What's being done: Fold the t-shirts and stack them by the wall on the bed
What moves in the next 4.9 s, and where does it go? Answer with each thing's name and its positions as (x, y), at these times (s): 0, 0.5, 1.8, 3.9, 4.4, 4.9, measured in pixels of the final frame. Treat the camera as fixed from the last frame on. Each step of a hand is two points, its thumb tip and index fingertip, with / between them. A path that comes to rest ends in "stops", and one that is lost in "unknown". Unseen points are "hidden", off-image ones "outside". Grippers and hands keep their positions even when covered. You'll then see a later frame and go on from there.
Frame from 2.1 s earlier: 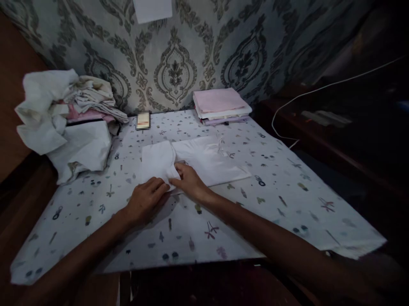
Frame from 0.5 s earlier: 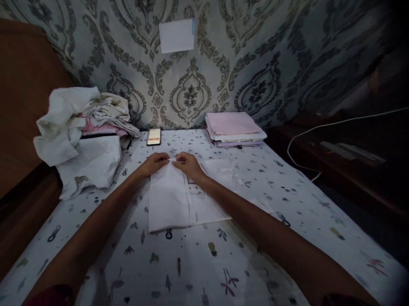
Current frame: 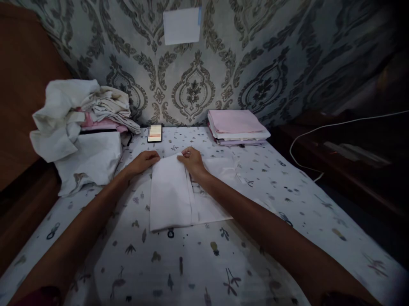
folded white t-shirt: (192, 190) (193, 192) (205, 190) (223, 187) (228, 187) (231, 186)
left hand: (160, 159)/(158, 163) (162, 163)/(163, 158) (174, 206)/(176, 199) (231, 175)/(223, 159) unknown
right hand: (178, 157)/(182, 156) (181, 162)/(180, 155) (194, 201)/(181, 196) unknown

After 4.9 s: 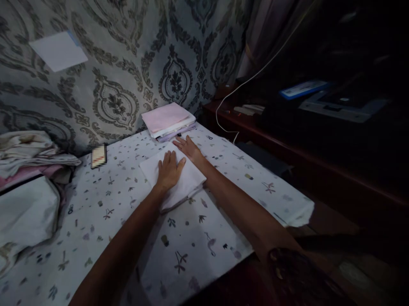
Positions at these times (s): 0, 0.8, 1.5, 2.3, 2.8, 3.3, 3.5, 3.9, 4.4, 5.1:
folded white t-shirt: (174, 178) (170, 171) (172, 180) (174, 175) (169, 175) (166, 179) (166, 179) (169, 177) stops
left hand: (183, 159)/(175, 153) (184, 191)/(188, 191) (175, 153)/(174, 147) (151, 156)/(148, 163) (153, 159)/(151, 157) (163, 195)/(167, 193) (162, 230)/(169, 219) (159, 232)/(165, 213) (155, 225)/(158, 218) (144, 163)/(142, 166)
right hand: (170, 142)/(170, 138) (195, 170)/(190, 165) (179, 190)/(180, 173) (157, 235)/(151, 205) (174, 199)/(163, 187) (188, 194)/(179, 189) (170, 190)/(164, 184) (156, 198)/(153, 181) (156, 198)/(152, 181) (151, 184)/(151, 172)

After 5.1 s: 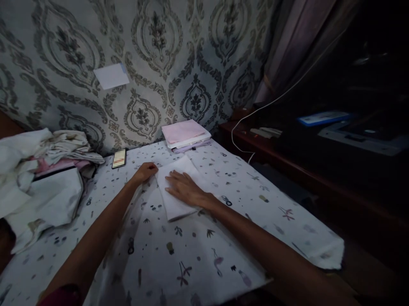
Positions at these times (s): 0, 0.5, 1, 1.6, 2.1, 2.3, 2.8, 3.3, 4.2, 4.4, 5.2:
left hand: (159, 169)/(156, 171) (160, 168)/(157, 169) (181, 156)/(179, 158) (187, 156)/(185, 153) (190, 167)/(193, 164) (197, 179)/(197, 177) (205, 201)/(204, 203) (204, 203)/(206, 204) (193, 202)/(182, 183) (191, 202)/(180, 183) (175, 200)/(173, 191)
right hand: (164, 188)/(165, 178) (163, 183)/(167, 172) (171, 184)/(175, 172) (171, 185)/(175, 173) (203, 186)/(197, 181) (229, 207)/(220, 202) (222, 212)/(212, 200) (216, 213)/(215, 201) (175, 169)/(179, 160) (175, 169)/(179, 160) (174, 170)/(174, 166)

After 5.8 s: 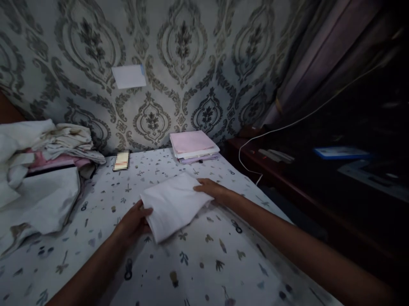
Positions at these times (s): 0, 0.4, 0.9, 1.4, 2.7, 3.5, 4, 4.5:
folded white t-shirt: (174, 204) (189, 152) (193, 140) stops
white FILA t-shirt: (45, 202) (45, 202) (45, 202) (45, 202) hidden (155, 278) (145, 159) (141, 219)
left hand: (154, 209)/(152, 199) (171, 156)/(169, 145) (179, 144)/(176, 140) (176, 144)/(171, 142) unknown
right hand: (192, 188)/(189, 187) (208, 144)/(206, 143) (206, 139)/(207, 140) (198, 134)/(198, 128) (152, 211)/(149, 214) (161, 241)/(154, 232) (232, 119)/(235, 126) (201, 236)/(202, 243)

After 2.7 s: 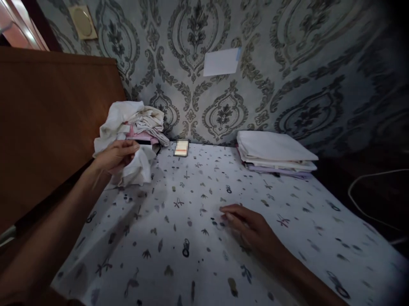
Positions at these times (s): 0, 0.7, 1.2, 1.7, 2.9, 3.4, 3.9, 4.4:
white FILA t-shirt: hidden (204, 268) (227, 152) (194, 206) (187, 207) (194, 213) (186, 218) (213, 220)
right hand: (226, 212)/(216, 211) (245, 251)/(225, 234) outside (292, 272)/(286, 279) (265, 243)/(265, 239) (301, 258)/(299, 269) outside outside

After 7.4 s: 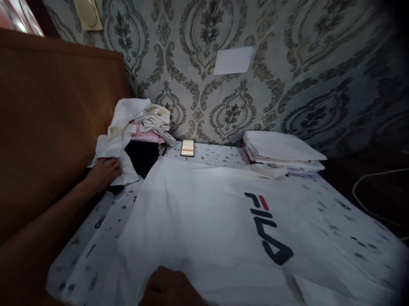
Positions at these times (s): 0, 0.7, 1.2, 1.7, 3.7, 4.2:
white FILA t-shirt: (224, 234) (219, 230) (222, 231) (218, 230) (223, 230) (233, 222)
white garment with black trim: (118, 170) (109, 169) (109, 169) (109, 169) (109, 169) hidden
left hand: (113, 172)/(119, 176) (143, 163)/(150, 162) (151, 165)/(152, 166) (169, 155)/(169, 154) (178, 175)/(175, 172) (290, 182)/(297, 182)
right hand: outside outside/(141, 301) outside (130, 302)/(134, 297) (370, 305)/(354, 281) outside

